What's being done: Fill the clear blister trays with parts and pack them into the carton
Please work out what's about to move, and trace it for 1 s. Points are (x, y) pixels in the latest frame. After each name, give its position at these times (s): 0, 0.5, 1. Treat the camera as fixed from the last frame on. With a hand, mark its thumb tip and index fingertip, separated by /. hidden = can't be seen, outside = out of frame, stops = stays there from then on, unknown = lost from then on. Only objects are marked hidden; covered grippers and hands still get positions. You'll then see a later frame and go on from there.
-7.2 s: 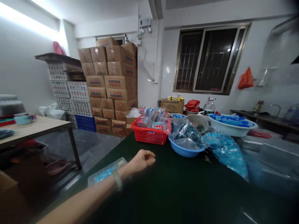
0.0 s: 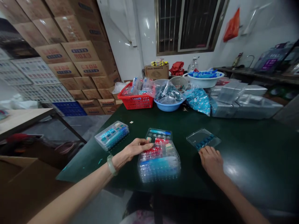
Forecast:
stack of clear blister trays with red cards: (158, 161) (163, 152) (164, 147)
left hand: (155, 146)/(153, 144) (158, 167)/(163, 144) (157, 160)/(162, 135)
right hand: (201, 151)/(201, 155) (200, 154)/(201, 156) (210, 151)/(212, 154)

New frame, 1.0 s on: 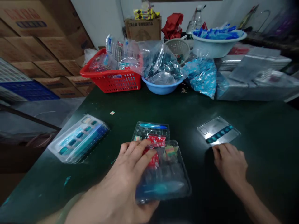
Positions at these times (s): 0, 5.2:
stack of clear blister trays with red cards: (162, 172) (152, 164)
left hand: (151, 195)/(158, 152) (172, 89)/(167, 89)
right hand: (214, 148)/(216, 150) (244, 168)/(239, 162)

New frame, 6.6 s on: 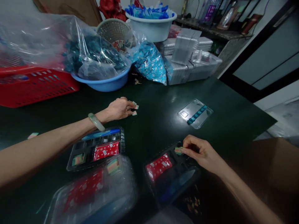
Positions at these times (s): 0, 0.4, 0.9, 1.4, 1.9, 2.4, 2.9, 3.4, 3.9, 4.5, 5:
small striped square piece: (178, 151) (186, 147) (191, 151) (199, 153) (193, 151) (199, 143) (200, 145) (200, 146) (191, 144) hidden hidden
left hand: (134, 113)/(136, 107) (165, 132)/(167, 133) (183, 149)/(177, 151) (188, 145)/(186, 143) (196, 147)/(201, 150) (184, 145)/(181, 147) (184, 144)/(178, 146) (184, 144)/(178, 146) (178, 139)/(180, 139) (145, 124)/(146, 121) (126, 116)/(121, 116)
right hand: (182, 148)/(187, 151) (189, 147)/(185, 147) (195, 153)/(192, 152) (201, 154)/(198, 151) (194, 150)/(193, 149) (200, 145)/(199, 146) (200, 146)/(199, 148) (201, 147)/(199, 148) (192, 143)/(190, 145) (182, 141)/(180, 142) (181, 145)/(177, 147)

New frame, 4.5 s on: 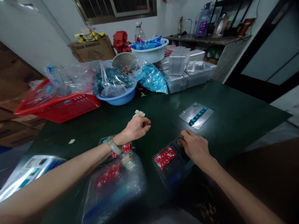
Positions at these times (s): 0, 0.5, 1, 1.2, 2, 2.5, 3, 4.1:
clear blister lid with teal strip: (197, 116) (197, 116) (197, 116) (197, 116) (197, 116) (197, 116) (197, 115) (189, 150)
left hand: (149, 126)/(151, 124) (136, 122)/(132, 123) (131, 120)/(131, 120) (143, 121)/(143, 122) (184, 139)/(183, 142) (180, 141)/(180, 142) (165, 119)/(168, 121) (175, 142)/(175, 138)
right hand: (183, 140)/(182, 141) (183, 143)/(179, 145) (191, 142)/(188, 140) (192, 142)/(189, 139) (188, 139)/(183, 138) (189, 147)/(180, 145) (195, 125)/(195, 128) (224, 157)/(221, 160)

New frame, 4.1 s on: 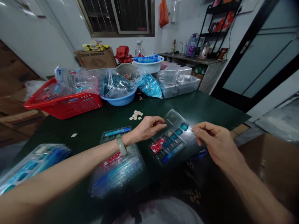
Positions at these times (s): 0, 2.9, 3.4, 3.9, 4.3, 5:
open blister tray with red card and blue pen: (116, 135) (116, 135) (120, 142) (133, 131) (151, 128) (153, 132)
clear blister tray with red card and blue pen: (167, 148) (96, 129) (93, 129) stops
clear blister lid with teal strip: (175, 129) (97, 128) (93, 127) stops
left hand: (166, 125)/(166, 125) (99, 138)/(104, 119) (109, 157)/(121, 132) (126, 143)/(134, 123) (143, 140)/(151, 120) (124, 154)/(129, 132)

